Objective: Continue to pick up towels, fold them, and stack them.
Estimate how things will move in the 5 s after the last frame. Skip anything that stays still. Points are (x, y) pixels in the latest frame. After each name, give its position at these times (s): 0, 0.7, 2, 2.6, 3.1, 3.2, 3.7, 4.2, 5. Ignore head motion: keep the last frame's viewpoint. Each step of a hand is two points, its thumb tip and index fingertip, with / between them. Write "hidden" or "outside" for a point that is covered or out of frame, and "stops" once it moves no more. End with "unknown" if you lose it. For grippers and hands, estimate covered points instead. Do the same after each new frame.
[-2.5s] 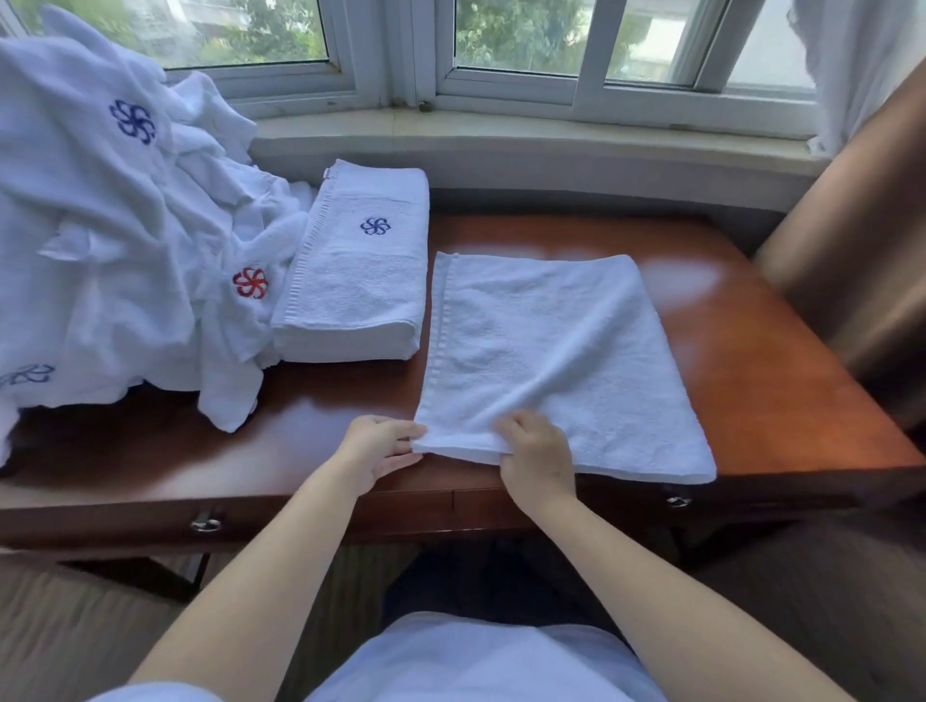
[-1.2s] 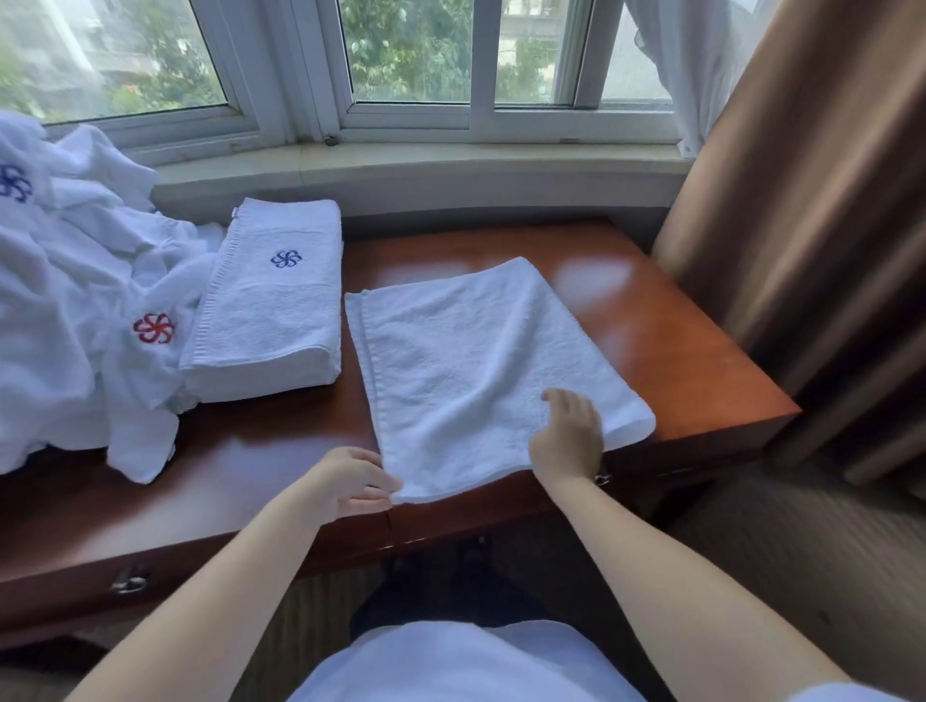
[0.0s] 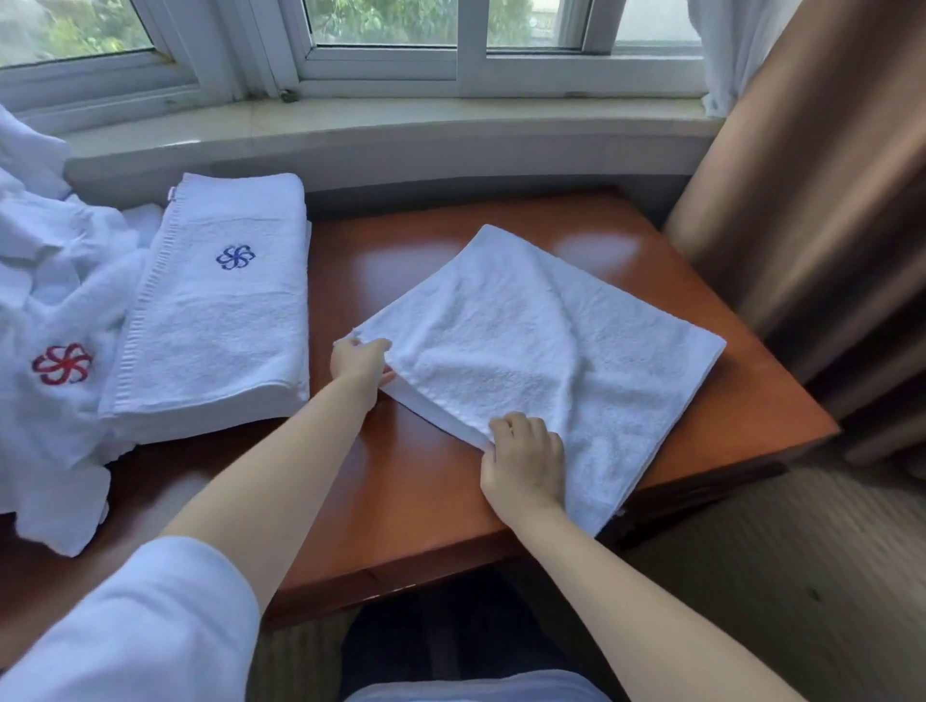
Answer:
white towel with red flower logo: (538, 362) (542, 361) (526, 347) (493, 275) (479, 340) (487, 285) (503, 317) (500, 380) (496, 357)
left hand: (388, 344)/(363, 342) (347, 351)/(346, 365) (366, 264)/(349, 263) outside/(144, 0) (310, 143)/(287, 139) (287, 43)/(230, 33) (332, 303)/(331, 303) (337, 334)/(350, 334) (391, 345)/(354, 330)
right hand: (493, 453)/(494, 433) (513, 447)/(512, 423) (628, 370)/(625, 360) (749, 91)/(727, 61) (666, 209)/(654, 195) (697, 113)/(691, 102) (711, 278)/(695, 267) (689, 327)/(670, 314) (631, 345)/(646, 339)

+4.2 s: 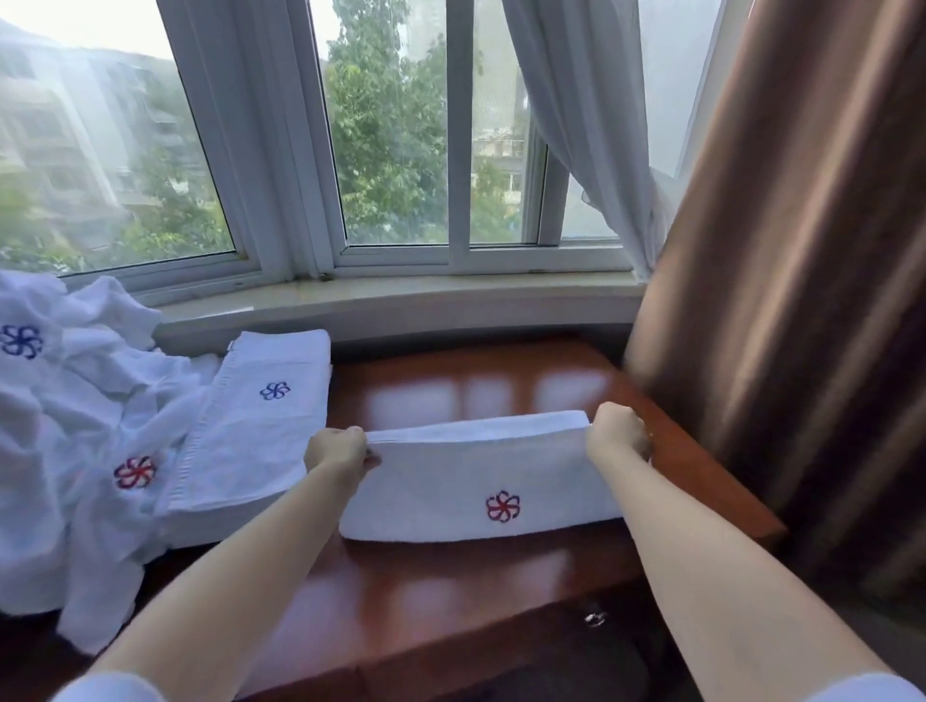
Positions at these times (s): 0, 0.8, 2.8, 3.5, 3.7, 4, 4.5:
white towel with red flower logo: (480, 481) (482, 468) (472, 475) (282, 418) (250, 400) (242, 429) (257, 443)
left hand: (351, 444)/(362, 444) (393, 460)/(362, 448) (371, 431)/(372, 436) (166, 383)/(152, 387) (147, 391)/(117, 356) (162, 428)/(155, 436) (176, 460)/(156, 463)
right hand: (625, 433)/(613, 425) (595, 455)/(608, 451) (589, 429)/(591, 419) (361, 302)/(366, 289) (306, 286)/(304, 275) (291, 343)/(314, 307) (318, 372)/(352, 333)

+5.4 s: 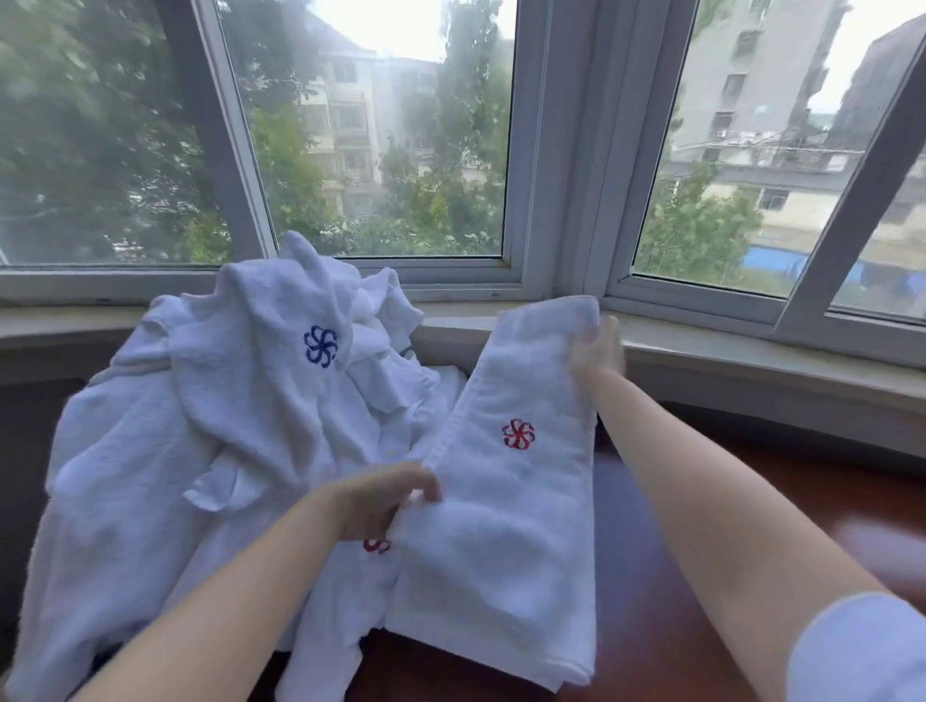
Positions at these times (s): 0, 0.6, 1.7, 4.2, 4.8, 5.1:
white towel with red flower logo: (509, 485) (515, 447) (516, 482) stops
white towel with blue flower logo: (275, 362) (275, 362) (275, 362) (778, 632) outside outside
left hand: (437, 502)/(447, 500) (462, 484)/(477, 486) (383, 458)/(377, 470) outside/(820, 573) outside outside
right hand: (576, 335)/(592, 326) (538, 440)/(576, 421) (537, 528)/(539, 512) outside outside outside

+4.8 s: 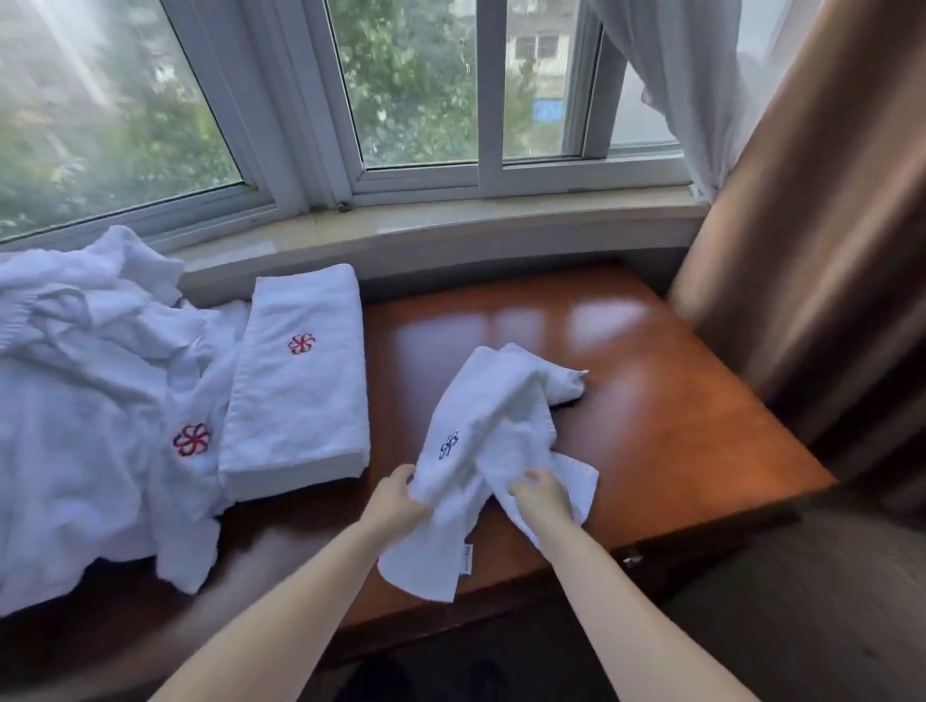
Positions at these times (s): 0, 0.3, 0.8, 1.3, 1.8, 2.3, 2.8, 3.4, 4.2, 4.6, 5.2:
white towel with blue flower logo: (485, 456) (490, 463) (489, 486) (480, 446) (488, 426) (509, 433) (507, 414) (494, 401) (493, 455) stops
left hand: (424, 510)/(419, 471) (424, 498)/(433, 508) (442, 544)/(415, 520) (430, 451)/(442, 445) (447, 407)/(482, 400) (463, 494)/(459, 497) (463, 386)/(457, 380) (449, 472)/(431, 482) (417, 569)/(400, 578) (410, 567)/(389, 580) (391, 571)/(386, 572)
right hand: (513, 485)/(523, 473) (508, 533)/(524, 521) (551, 511)/(574, 525) (525, 435)/(532, 430) (463, 414)/(484, 401) (547, 417)/(564, 395) (566, 392)/(566, 370) (564, 455)/(559, 438) (558, 494)/(559, 488) (536, 495)/(546, 469) (569, 497)/(555, 488)

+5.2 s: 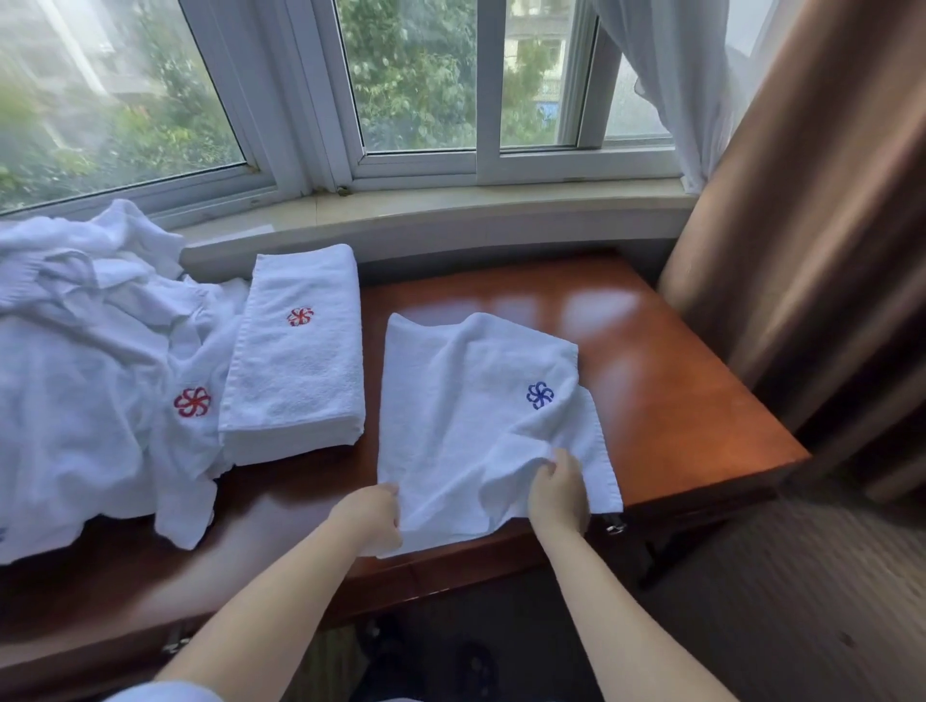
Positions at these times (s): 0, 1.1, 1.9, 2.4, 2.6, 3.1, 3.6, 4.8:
white towel with blue flower logo: (485, 427) (477, 424) (485, 424) (487, 427) (488, 429) (489, 421) (489, 429) (485, 340)
left hand: (382, 529)/(378, 532) (409, 544)/(406, 543) (401, 527)/(396, 534) (373, 523)/(385, 507) (401, 507)/(388, 495) (401, 483)/(394, 500) (375, 532)/(379, 537) (310, 102)/(304, 107)
right hand: (555, 462)/(543, 454) (548, 480)/(566, 442) (629, 484)/(616, 492) (642, 474)/(633, 471) (624, 508)/(617, 509) (618, 499)/(610, 499) (628, 501)/(620, 530) (734, 96)/(726, 118)

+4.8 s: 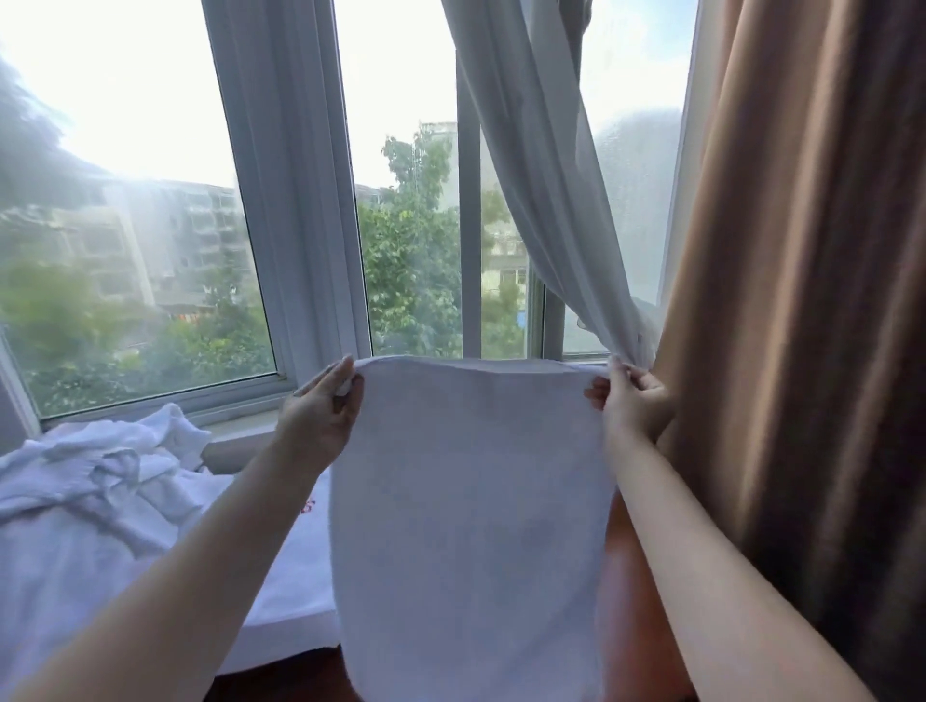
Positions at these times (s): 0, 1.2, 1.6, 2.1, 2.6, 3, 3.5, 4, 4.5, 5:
white towel with blue flower logo: (470, 528) (486, 593) (482, 649) (498, 700) (498, 700) (498, 692) (488, 689) (487, 601) (468, 405) (484, 613)
left hand: (350, 362)/(347, 367) (393, 693)/(383, 676) outside (406, 565)/(403, 556) (401, 515)/(397, 506) (404, 518)/(392, 520) (382, 513)/(383, 517) (389, 442)/(390, 447) (365, 388)/(363, 370) outside
right hand: (615, 356)/(611, 370) (617, 635)/(624, 627) (623, 680)/(632, 678) (563, 568)/(565, 568) (547, 515)/(546, 516) (546, 486)/(542, 491) (519, 495)/(530, 490) (538, 431)/(540, 438) (565, 363)/(560, 368) (604, 682)/(619, 677)

